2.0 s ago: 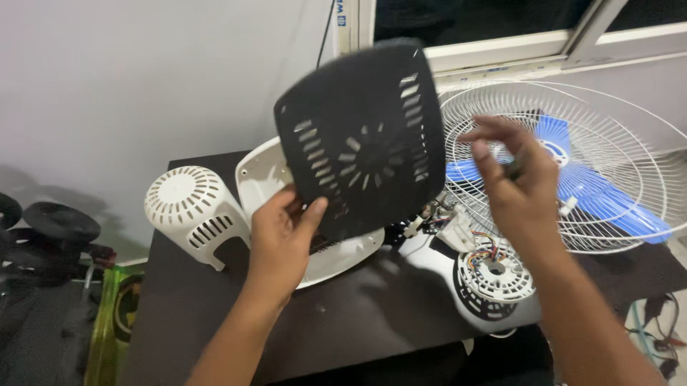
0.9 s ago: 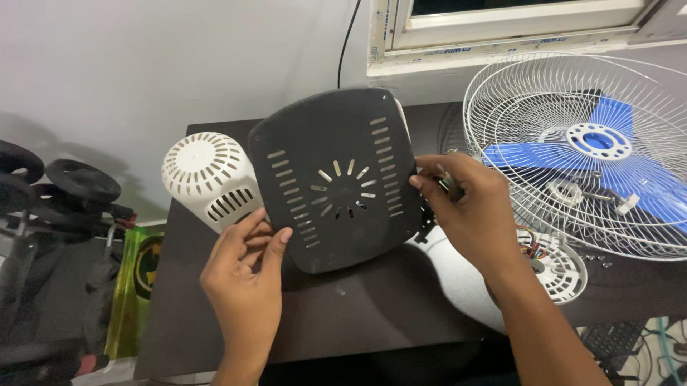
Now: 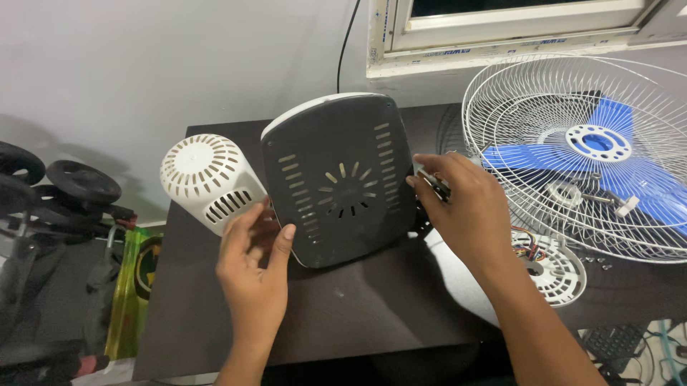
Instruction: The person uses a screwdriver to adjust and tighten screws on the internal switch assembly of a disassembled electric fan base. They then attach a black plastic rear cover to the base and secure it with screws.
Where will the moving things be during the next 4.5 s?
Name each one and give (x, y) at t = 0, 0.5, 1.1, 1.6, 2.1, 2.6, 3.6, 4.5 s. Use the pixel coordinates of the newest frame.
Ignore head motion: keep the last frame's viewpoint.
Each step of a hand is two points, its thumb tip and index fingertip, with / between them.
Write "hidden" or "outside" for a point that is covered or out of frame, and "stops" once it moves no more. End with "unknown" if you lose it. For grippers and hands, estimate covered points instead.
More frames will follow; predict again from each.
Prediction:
black vented plastic cover: (340, 180) (339, 182) (374, 224) (373, 232) (363, 191) (359, 177) (331, 172) (339, 162)
white fan base with stem: (311, 103) (312, 105) (364, 176) (366, 192) (351, 118) (352, 95) (315, 91) (316, 80)
green-handled screwdriver: (437, 188) (426, 201) (486, 196) (490, 223) (463, 162) (449, 134) (657, 280) hidden
left hand: (291, 231)/(269, 203) (325, 254)/(291, 209) (327, 254)/(301, 218) (326, 246)/(325, 196) (309, 224)/(307, 197) (317, 218)/(317, 196) (310, 224)/(301, 205) (313, 212)/(308, 192)
right hand: (409, 179)/(417, 158) (401, 194)/(410, 161) (434, 199)/(442, 165) (431, 214)/(438, 184) (419, 154)/(421, 132) (407, 135)/(406, 129) (620, 269)/(631, 259) (439, 270)/(442, 257)

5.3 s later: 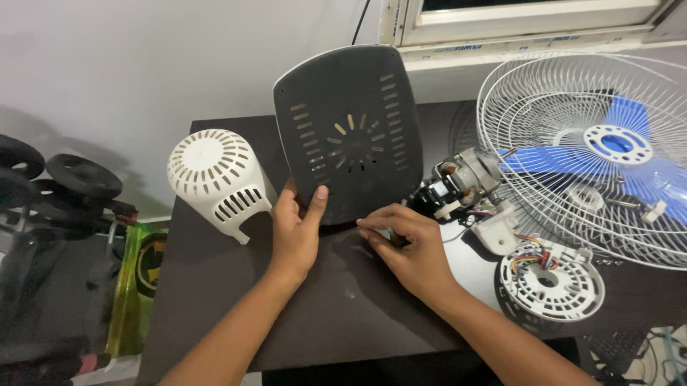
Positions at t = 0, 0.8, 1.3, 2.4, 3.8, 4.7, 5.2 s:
black vented plastic cover: (349, 135) (350, 121) (336, 124) (344, 127) (346, 137) stops
white fan base with stem: (279, 123) (280, 68) (262, 103) (278, 109) stops
left hand: (324, 189)/(320, 172) (334, 194)/(325, 175) (340, 197)/(314, 181) stops
right hand: (366, 235)/(359, 224) (357, 233)/(358, 223) (362, 232)/(358, 222) (356, 230)/(352, 216) (388, 243)/(383, 230) (379, 247)/(382, 236) (380, 247)/(389, 233)

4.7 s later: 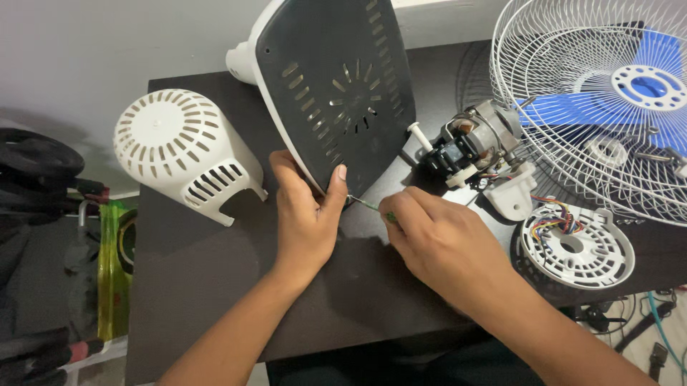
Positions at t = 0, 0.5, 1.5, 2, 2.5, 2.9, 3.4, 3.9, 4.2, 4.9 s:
green-handled screwdriver: (389, 216) (392, 214) (388, 211) (389, 211) (388, 210) (388, 211) (386, 210) (384, 209) (370, 207) (368, 209)
right hand: (386, 225)/(390, 212) (387, 226)/(398, 209) (389, 223)/(403, 214) (390, 224)/(402, 211) (387, 224)/(407, 214) (388, 224)/(396, 204) (381, 226)/(393, 202) (377, 218)/(401, 212) (385, 230)/(382, 208) (393, 235)/(379, 207)

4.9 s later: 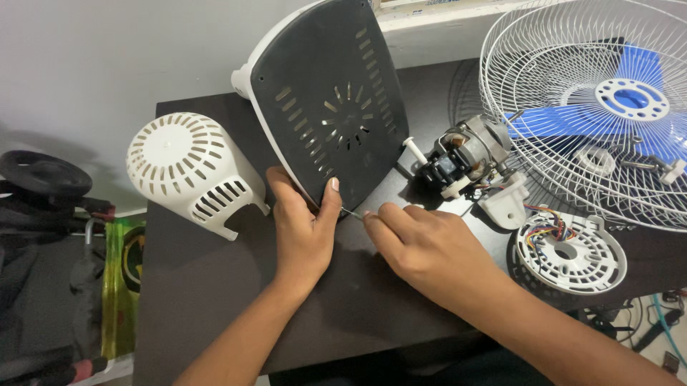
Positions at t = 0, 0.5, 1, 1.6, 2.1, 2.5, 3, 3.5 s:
white fan base with stem: (246, 83) (244, 84) (246, 86) (253, 65) (241, 84) (244, 89) (241, 93) (236, 89)
green-handled screwdriver: (364, 219) (358, 220) (368, 217) (361, 216) (392, 220) (388, 228) (389, 228) (366, 221)
left hand: (334, 182)/(306, 172) (333, 182)/(303, 173) (333, 184)/(305, 173) (334, 182)/(306, 173) (335, 180)/(304, 164) (343, 185)/(320, 178) (343, 188)/(320, 181) (339, 189)/(325, 190)
right hand: (389, 243)/(374, 216) (364, 232)/(382, 231) (392, 235)/(373, 211) (365, 235)/(380, 225) (386, 235)/(390, 217) (387, 240)/(382, 220) (388, 240)/(382, 218) (394, 246)/(378, 218)

